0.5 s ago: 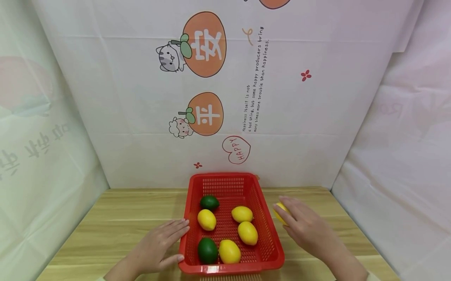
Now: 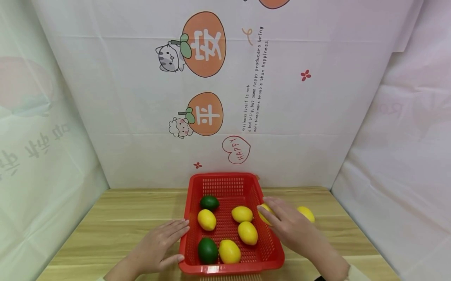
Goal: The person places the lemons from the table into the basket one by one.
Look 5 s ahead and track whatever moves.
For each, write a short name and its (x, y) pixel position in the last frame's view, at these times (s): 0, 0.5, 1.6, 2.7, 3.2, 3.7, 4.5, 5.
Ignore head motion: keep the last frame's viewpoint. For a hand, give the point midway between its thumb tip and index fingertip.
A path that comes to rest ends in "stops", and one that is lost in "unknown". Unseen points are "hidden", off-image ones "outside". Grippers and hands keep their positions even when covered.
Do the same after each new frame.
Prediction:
yellow lemon: (267, 215) (255, 216) (237, 224) (227, 231) (221, 225) stops
right hand: (266, 217) (255, 219) (238, 230) (236, 232) (240, 231) (245, 228) (251, 222) (259, 217)

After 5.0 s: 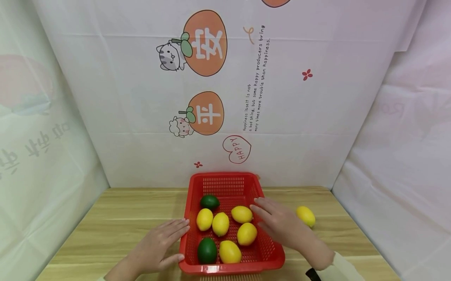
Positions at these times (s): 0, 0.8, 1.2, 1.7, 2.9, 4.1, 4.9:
right hand: (259, 217) (277, 208) (288, 207) (297, 205) (305, 210) (303, 213) (305, 215)

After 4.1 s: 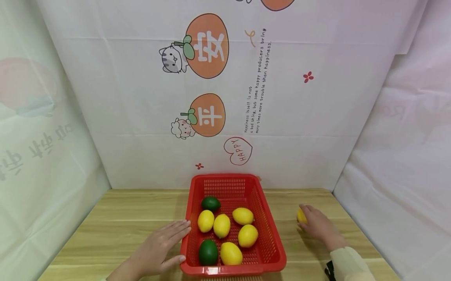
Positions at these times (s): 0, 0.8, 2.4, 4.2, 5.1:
yellow lemon: (304, 217) (305, 217) (298, 211) (277, 205) (254, 215)
right hand: (304, 215) (306, 217) (301, 211) (280, 207) (258, 220)

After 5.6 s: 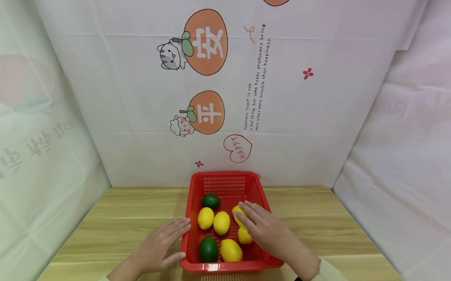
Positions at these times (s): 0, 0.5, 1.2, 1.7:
yellow lemon: (241, 218) (237, 224) (236, 227) hidden
right hand: (246, 224) (240, 230) (238, 234) unknown

